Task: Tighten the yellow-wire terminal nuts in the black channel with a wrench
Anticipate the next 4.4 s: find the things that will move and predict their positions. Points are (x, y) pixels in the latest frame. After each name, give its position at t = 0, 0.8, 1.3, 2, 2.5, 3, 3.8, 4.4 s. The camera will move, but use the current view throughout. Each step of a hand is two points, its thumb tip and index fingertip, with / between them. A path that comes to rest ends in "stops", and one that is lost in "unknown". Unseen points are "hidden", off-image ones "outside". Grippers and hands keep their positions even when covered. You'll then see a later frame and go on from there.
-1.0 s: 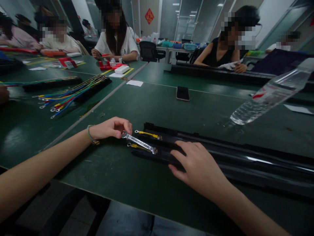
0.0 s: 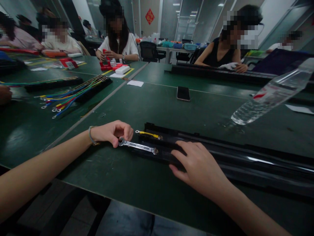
silver combination wrench: (138, 146) (142, 141) (143, 140) (139, 145) (139, 144) stops
left hand: (118, 148)/(124, 141) (126, 134)/(130, 132) (128, 130)/(132, 130) (119, 146)/(126, 141) (120, 144)/(127, 139) (124, 137)/(130, 135) (124, 138)/(129, 137) (124, 139)/(131, 139)

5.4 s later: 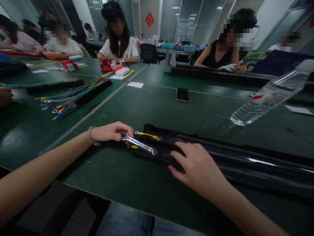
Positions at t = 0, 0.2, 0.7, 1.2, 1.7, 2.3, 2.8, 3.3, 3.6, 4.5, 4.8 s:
left hand: (123, 140)/(129, 143) (125, 138)/(129, 144) (125, 137)/(131, 145) (127, 136)/(132, 145) (128, 136)/(133, 147) (128, 135)/(133, 147) (128, 135)/(133, 147) (122, 144)/(130, 145) (118, 150)/(130, 145) stops

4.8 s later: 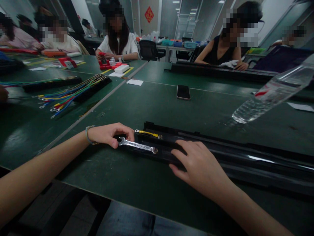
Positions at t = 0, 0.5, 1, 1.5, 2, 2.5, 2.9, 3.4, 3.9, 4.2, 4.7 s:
left hand: (119, 148)/(129, 146) (122, 144)/(130, 147) (125, 140)/(133, 147) (125, 139)/(134, 148) (117, 147)/(135, 138) (120, 144)/(126, 140) (124, 137)/(124, 136) (120, 145)/(120, 141) (117, 150)/(118, 144) (121, 143)/(121, 140) (121, 142)/(128, 138)

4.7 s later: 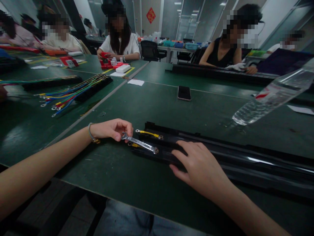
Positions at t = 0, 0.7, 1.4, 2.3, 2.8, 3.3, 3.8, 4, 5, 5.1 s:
left hand: (122, 141)/(128, 138) (118, 146)/(126, 139) (117, 149)/(124, 140) (120, 145)/(125, 143) (119, 147)/(126, 144) (119, 148)/(127, 146) (120, 148)/(128, 147) stops

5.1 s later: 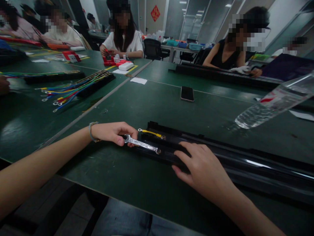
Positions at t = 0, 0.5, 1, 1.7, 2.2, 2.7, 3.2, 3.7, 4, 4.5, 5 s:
left hand: (125, 146)/(132, 147) (126, 146)/(132, 146) (126, 144)/(133, 147) (128, 143)/(133, 148) (124, 151)/(132, 148) (123, 144)/(135, 136) (127, 136)/(132, 133) (130, 133)/(134, 131) (126, 137)/(132, 133) (119, 150)/(126, 140) (128, 136)/(132, 131)

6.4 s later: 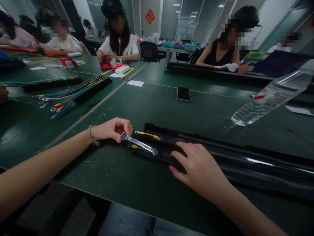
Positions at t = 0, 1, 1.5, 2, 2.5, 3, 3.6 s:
left hand: (122, 143)/(127, 135) (121, 147)/(124, 137) (128, 135)/(129, 131) (116, 155)/(122, 141) (120, 147)/(125, 138) (127, 131)/(133, 128) (123, 138)/(128, 133)

